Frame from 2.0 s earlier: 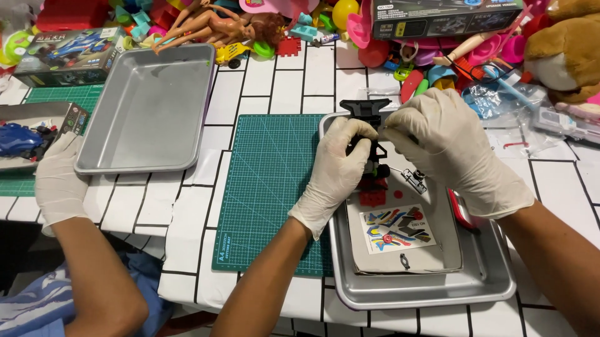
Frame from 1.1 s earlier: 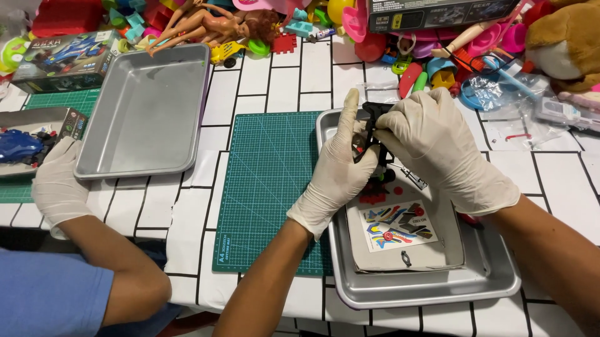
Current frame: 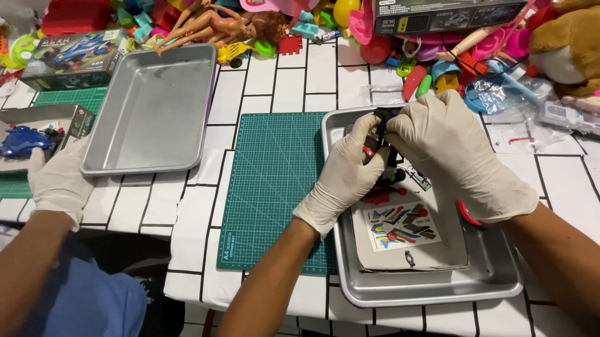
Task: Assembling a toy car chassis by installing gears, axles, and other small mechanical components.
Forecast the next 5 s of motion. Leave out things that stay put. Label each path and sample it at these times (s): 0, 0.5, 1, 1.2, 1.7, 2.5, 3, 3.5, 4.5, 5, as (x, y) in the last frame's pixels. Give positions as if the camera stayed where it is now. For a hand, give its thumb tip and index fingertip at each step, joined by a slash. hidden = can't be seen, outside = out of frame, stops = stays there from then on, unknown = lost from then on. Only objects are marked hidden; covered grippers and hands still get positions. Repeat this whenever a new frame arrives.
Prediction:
left hand: (384, 152)/(381, 118) (385, 146)/(389, 125) (383, 140)/(385, 136) (376, 139)/(376, 140) (370, 137)/(369, 139) (369, 137)/(368, 136) (372, 137)/(370, 136) (372, 136)/(370, 136) (367, 133)/(367, 131) (368, 132)/(369, 130)
right hand: (403, 118)/(408, 136) (409, 119)/(409, 135) (388, 143)/(415, 126) (388, 144)/(409, 126) (402, 134)/(387, 133) (399, 137)/(397, 131) (392, 139)/(392, 131) (389, 134)/(392, 129) (395, 131)/(392, 125) (392, 137)/(392, 94)

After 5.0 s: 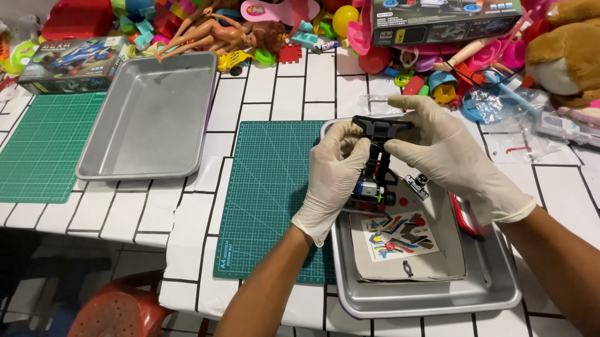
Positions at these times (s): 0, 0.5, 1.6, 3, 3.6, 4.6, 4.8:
right hand: (388, 145)/(388, 103) (385, 150)/(380, 113) (383, 150)/(377, 123) (386, 151)/(384, 107) (383, 151)/(378, 119) (382, 150)/(377, 126) (382, 153)/(374, 127)

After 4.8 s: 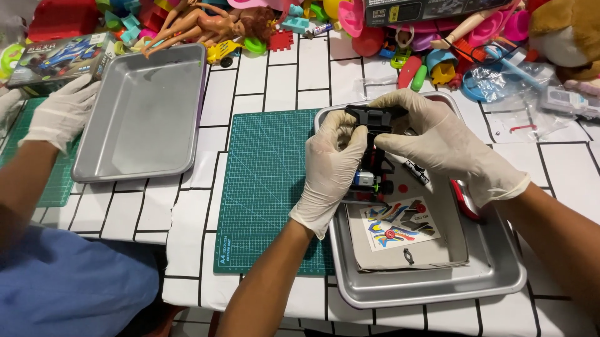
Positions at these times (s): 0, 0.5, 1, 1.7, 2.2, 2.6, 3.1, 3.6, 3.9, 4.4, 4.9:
black toy car chassis: (371, 153) (372, 153) (372, 152) (372, 152) (371, 151) (346, 139) (347, 145) (345, 144) (345, 145) (356, 146) (343, 145)
left hand: (362, 129)/(360, 129) (362, 130)/(360, 130) (362, 130)/(360, 130) (362, 129)/(359, 130) (360, 128)/(358, 131) (333, 115)/(329, 119) (337, 116)/(329, 129) (333, 113)/(325, 128) (334, 111)/(327, 127) (343, 115)/(336, 130) (326, 111)/(328, 127)
right hand: (377, 139)/(368, 112) (375, 137)/(370, 112) (381, 140)/(371, 107) (383, 138)/(372, 110) (388, 135)/(380, 95) (405, 136)/(402, 114) (402, 158)/(403, 143) (399, 197)/(406, 192) (407, 188)/(398, 181) (417, 159)/(415, 164) (408, 167)/(406, 166)

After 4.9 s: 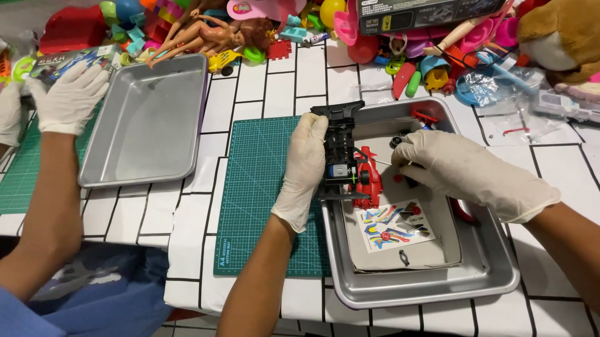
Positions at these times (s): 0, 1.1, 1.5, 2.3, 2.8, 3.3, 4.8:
black toy car chassis: (339, 150) (352, 145) (353, 144) (354, 146) (354, 147) (354, 145) (356, 140)
left hand: (323, 117)/(324, 132) (354, 138)/(335, 109) (354, 138)/(335, 110) (354, 139)/(342, 112) (355, 141)/(347, 113) (355, 142)/(342, 113) (353, 139)/(343, 110)
right hand: (403, 171)/(401, 170) (417, 146)/(413, 154) (415, 153)/(412, 155) (407, 146)/(406, 152) (404, 160)/(412, 163) (407, 159)/(410, 158) (396, 175)/(404, 176)

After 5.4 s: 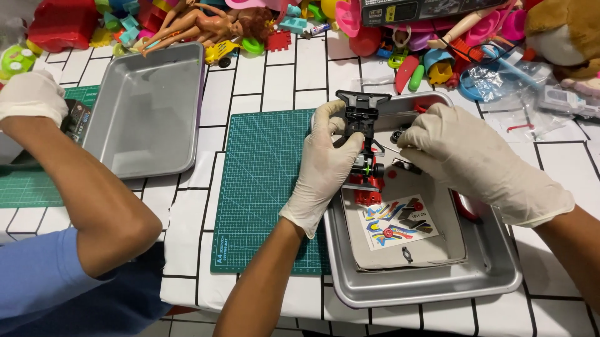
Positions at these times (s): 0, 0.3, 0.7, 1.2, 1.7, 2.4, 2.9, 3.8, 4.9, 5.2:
black toy car chassis: (362, 139) (372, 140) (373, 143) (373, 142) (372, 142) (374, 142) (373, 142) (373, 143) (373, 142) (366, 138)
left hand: (357, 136)/(346, 106) (368, 137)/(368, 114) (368, 141)/(372, 120) (368, 140)/(371, 115) (367, 140)/(370, 117) (369, 141)/(371, 115) (367, 139)/(370, 120) (368, 140)/(371, 117) (368, 142)/(367, 106) (359, 136)/(351, 101)
right hand: (401, 142)/(416, 152) (397, 143)/(386, 118) (402, 132)/(377, 120) (403, 133)/(379, 117) (397, 138)/(378, 121) (401, 136)/(382, 121) (403, 138)/(379, 120) (397, 136)/(373, 120) (401, 136)/(374, 122) (406, 133)/(406, 122)

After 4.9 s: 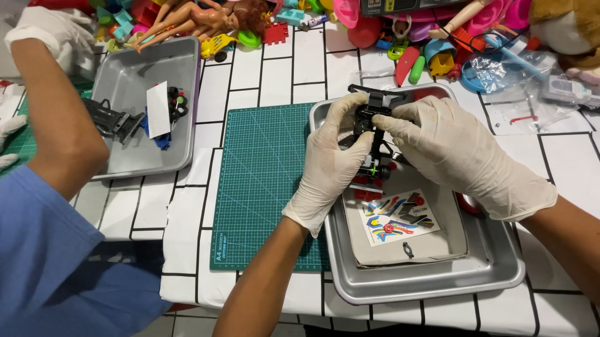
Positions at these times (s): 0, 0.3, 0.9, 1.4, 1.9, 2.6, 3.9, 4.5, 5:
black toy car chassis: (372, 136) (365, 132) (354, 125) (354, 126) (355, 127) (357, 127) (361, 133) (370, 141) (371, 141)
small black plastic cover with white label: (403, 160) (403, 160) (403, 160) (403, 160) (403, 160) (403, 160) (407, 141) (398, 134) (397, 131)
left hand: (368, 135)/(366, 98) (358, 130)/(350, 94) (343, 119)/(327, 91) (350, 122)/(335, 94) (351, 122)/(338, 94) (348, 122)/(339, 93) (364, 130)/(369, 109) (384, 146)/(387, 131) (384, 142)/(389, 123)
right hand: (401, 129)/(374, 115) (407, 126)/(407, 114) (400, 165)/(395, 164) (403, 166)/(396, 165) (403, 158)/(397, 155) (413, 148)/(408, 144) (412, 135)/(384, 118) (400, 142)/(405, 127) (400, 142)/(399, 120)

